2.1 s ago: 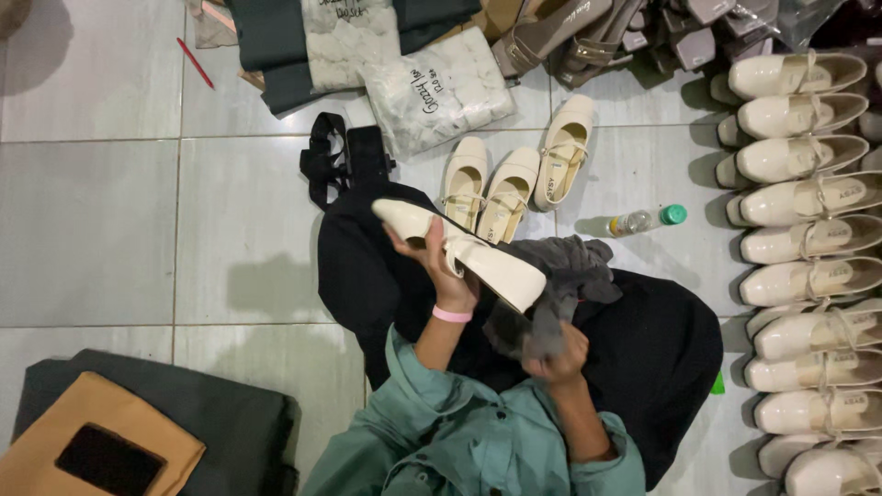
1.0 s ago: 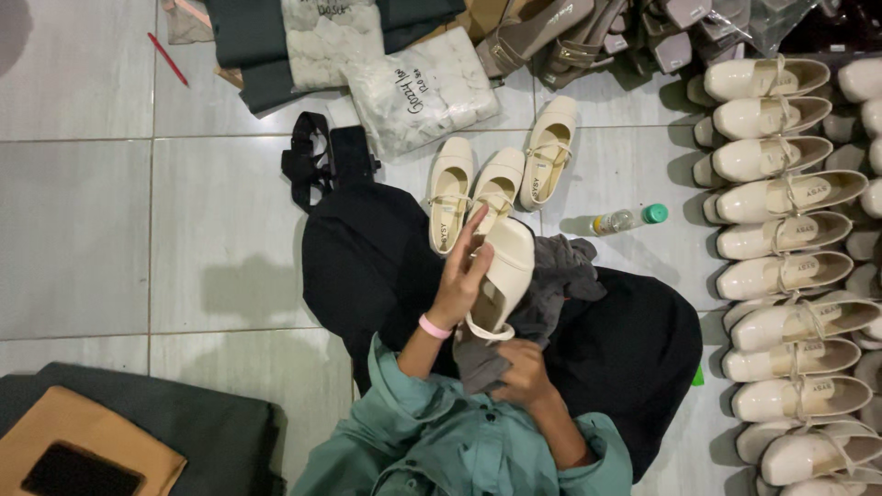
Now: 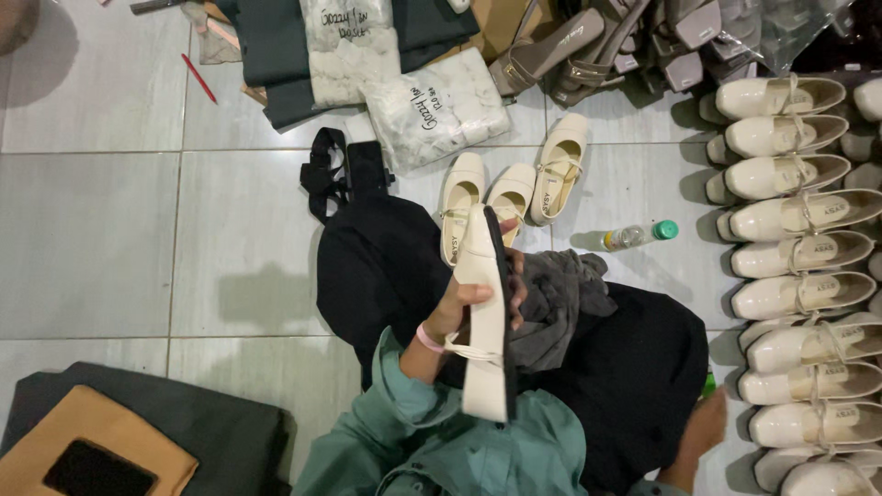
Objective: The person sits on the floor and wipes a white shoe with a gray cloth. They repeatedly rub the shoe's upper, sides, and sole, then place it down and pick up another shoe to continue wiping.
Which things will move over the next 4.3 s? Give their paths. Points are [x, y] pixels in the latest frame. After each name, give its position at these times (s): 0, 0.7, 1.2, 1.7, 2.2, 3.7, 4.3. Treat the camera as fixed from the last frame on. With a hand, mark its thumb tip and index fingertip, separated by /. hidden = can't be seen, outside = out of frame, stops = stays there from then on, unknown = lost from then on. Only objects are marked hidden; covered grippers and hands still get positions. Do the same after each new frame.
cream strap shoe: [485, 311] [481, 319] [475, 307] [499, 295] [504, 290] [513, 267] [514, 228]
green lighter: [708, 382] [723, 391] [609, 377] [562, 328] hidden [543, 306] [552, 210]
cream strap shoe: [558, 167] [558, 167] [558, 167] [558, 167] [558, 167] [558, 167] [573, 157]
left hand: [484, 294]/[513, 220] [494, 291]/[502, 249] [480, 288]/[488, 218] [453, 265]/[464, 212] [482, 265]/[461, 212] [492, 308]/[487, 275] [475, 271]/[470, 248]
right hand: [719, 379]/[726, 379] [728, 382]/[701, 384] [584, 380]/[591, 362] [543, 358]/[530, 328] [550, 327]/[509, 316] [521, 309]/[521, 306] [557, 223]/[562, 207]

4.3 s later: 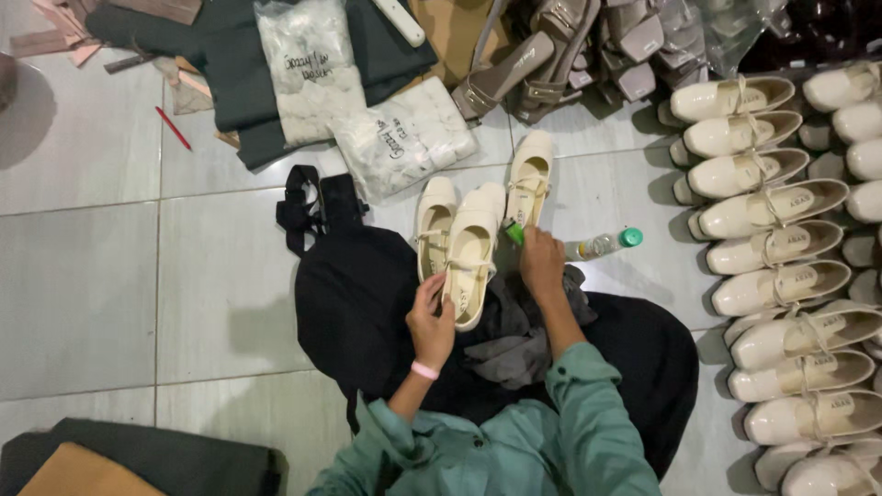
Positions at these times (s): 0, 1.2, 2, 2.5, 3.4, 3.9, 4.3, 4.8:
cream strap shoe: [473, 255] [534, 203] stops
gray cloth: [521, 338] [521, 338] [544, 291] [534, 302] [533, 305] [513, 302] [556, 314] [561, 319]
green lighter: [515, 231] [558, 243] [609, 263] [627, 272] stops
cream strap shoe: [529, 179] [574, 194] stops
left hand: [448, 297]/[441, 275] [505, 246]/[502, 226] [488, 327]/[488, 304] [476, 301]/[459, 263] [494, 298]/[499, 300] [479, 275]/[500, 256] [495, 285]/[489, 275] [532, 321]/[519, 302]
right hand: [527, 242]/[530, 226] [542, 250]/[561, 240] [589, 283]/[611, 271] [532, 338]/[518, 325] [568, 323]/[532, 275] [563, 311]/[544, 288] [594, 323]/[602, 276] [555, 348]/[536, 324]

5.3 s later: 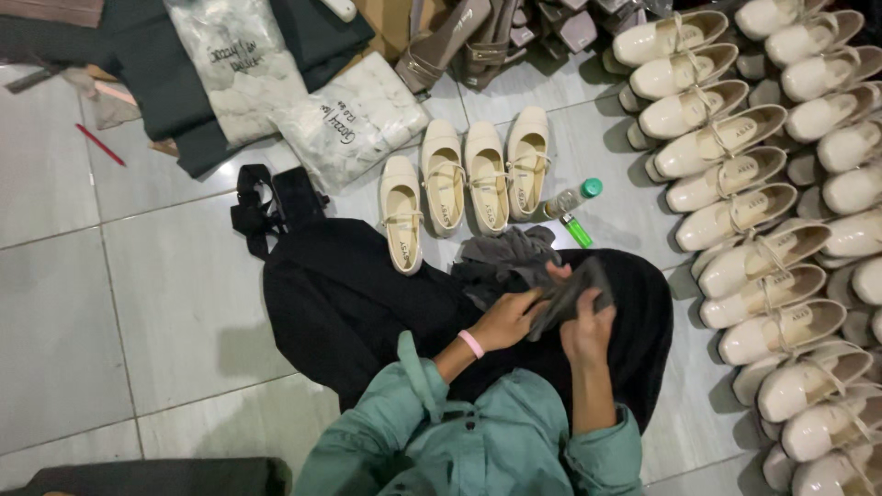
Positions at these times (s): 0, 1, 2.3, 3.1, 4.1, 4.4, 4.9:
gray cloth: [540, 282] [550, 262] [559, 259] [538, 254] [475, 322] [468, 317] [482, 328]
small clear bottle with green cap: [572, 198] [642, 211] [659, 211] [624, 173] stops
cream strap shoe: [719, 143] [719, 143] [424, 218] [427, 325] [443, 302] stops
left hand: [546, 305]/[542, 299] [506, 183]/[505, 181] [358, 178]/[361, 177] [421, 305]/[434, 289] [440, 292]/[447, 286] stops
right hand: [592, 287]/[570, 273] [668, 212]/[660, 216] [694, 207]/[694, 211] [633, 209]/[622, 219] [443, 405]/[465, 382] [443, 372]/[466, 354] [452, 438]/[488, 405]

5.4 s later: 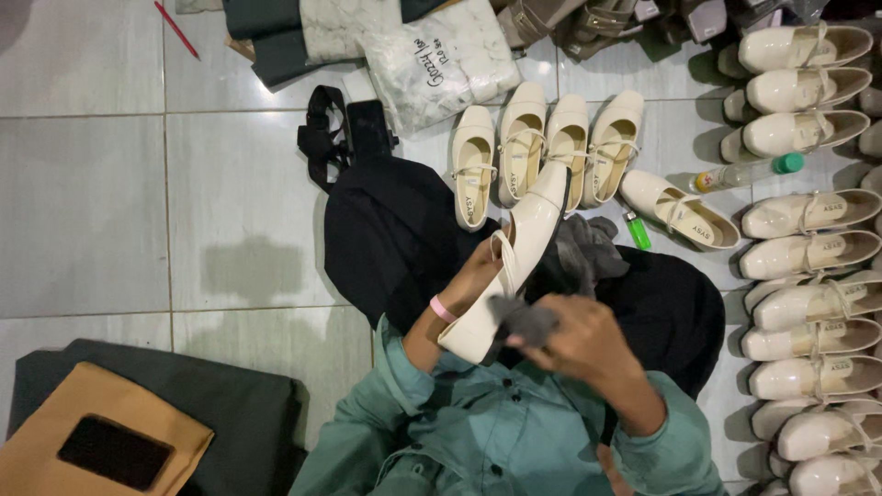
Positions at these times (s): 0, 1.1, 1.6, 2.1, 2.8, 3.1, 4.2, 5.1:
gray cloth: [551, 282] [564, 286] [566, 269] [568, 266] [603, 277] [602, 266] [580, 269] [563, 285]
cream strap shoe: [509, 262] [504, 281] [500, 274] [501, 275] [528, 290] [537, 288] [544, 259] [549, 268]
left hand: [519, 254]/[529, 235] [516, 275]/[527, 226] [518, 277]/[520, 225] [517, 275]/[515, 219] [501, 280]/[525, 215] [526, 287]/[533, 215] [510, 277]/[485, 215] [510, 277]/[509, 236]
right hand: [510, 344]/[539, 328] [520, 319]/[550, 316] [519, 302]/[530, 311] [528, 303]/[537, 285] [566, 288]/[594, 284] [570, 274]/[586, 264] [546, 282]/[568, 279] [538, 304]/[568, 295]

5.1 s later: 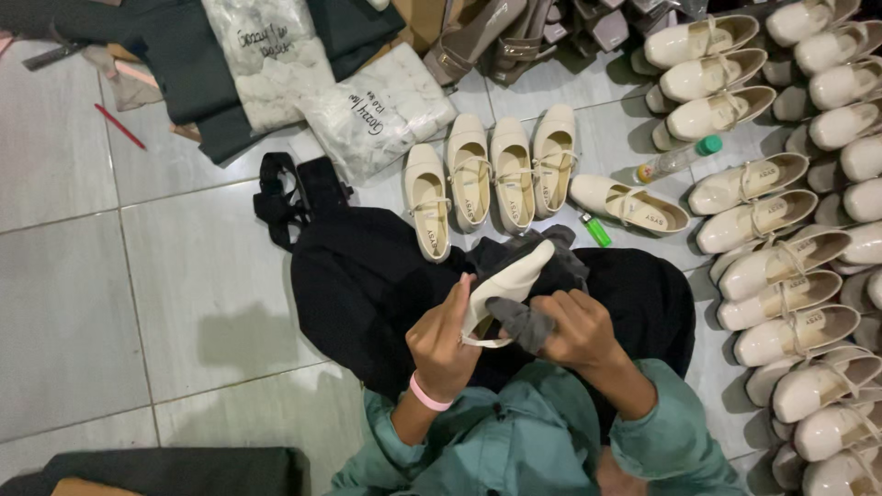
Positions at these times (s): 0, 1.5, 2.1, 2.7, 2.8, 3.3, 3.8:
gray cloth: [526, 303] [569, 296] [550, 295] [559, 266] [548, 266] [558, 258] [552, 269]
cream strap shoe: [504, 292] [503, 314] [497, 320] [484, 325] [484, 328] [504, 282] [492, 276]
left hand: [473, 307]/[459, 271] [485, 319]/[465, 291] [479, 320]/[468, 285] [491, 312]/[475, 257] [489, 313]/[477, 260] [458, 289]/[474, 240] [469, 278]/[471, 241]
right hand: [506, 326]/[532, 312] [546, 305]/[563, 296] [520, 316]/[548, 314] [535, 287]/[539, 270] [518, 284]/[531, 273] [550, 271]/[538, 283] [567, 268]/[551, 278]

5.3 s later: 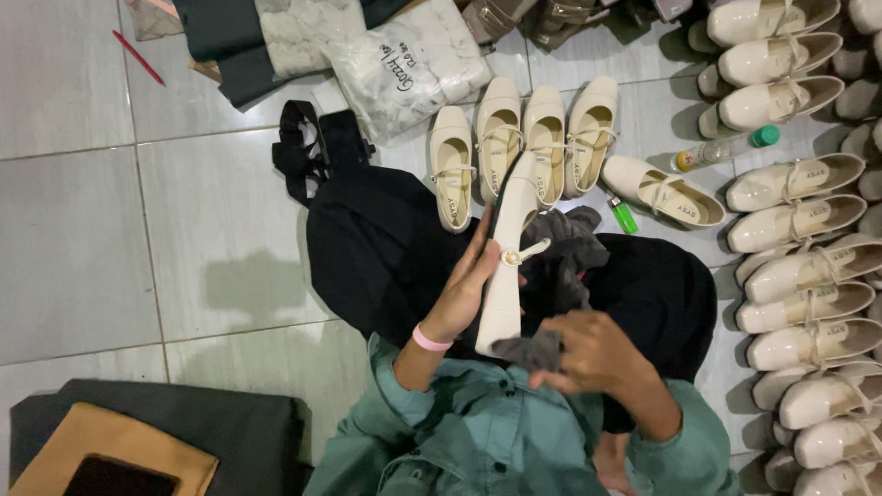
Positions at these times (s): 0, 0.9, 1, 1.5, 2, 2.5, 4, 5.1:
gray cloth: [555, 282] [551, 283] [546, 283] [537, 275] [538, 283] [556, 279] [550, 258] [542, 254]
cream strap shoe: [509, 256] [472, 243] [458, 239] [446, 238] [453, 234] [479, 263] [487, 189] [475, 207]
left hand: [490, 249]/[493, 215] [440, 236]/[437, 206] [424, 238]/[422, 206] [448, 320]/[399, 232] [443, 256]/[423, 218] [443, 241]/[481, 228] [449, 204]/[491, 200] [425, 228]/[473, 217]
right hand: [532, 385]/[576, 358] [509, 353]/[545, 343] [509, 356]/[544, 347] [482, 335]/[517, 312] [489, 350]/[522, 335] [513, 337]/[527, 327] [502, 250]/[506, 242] [481, 265]/[488, 260]

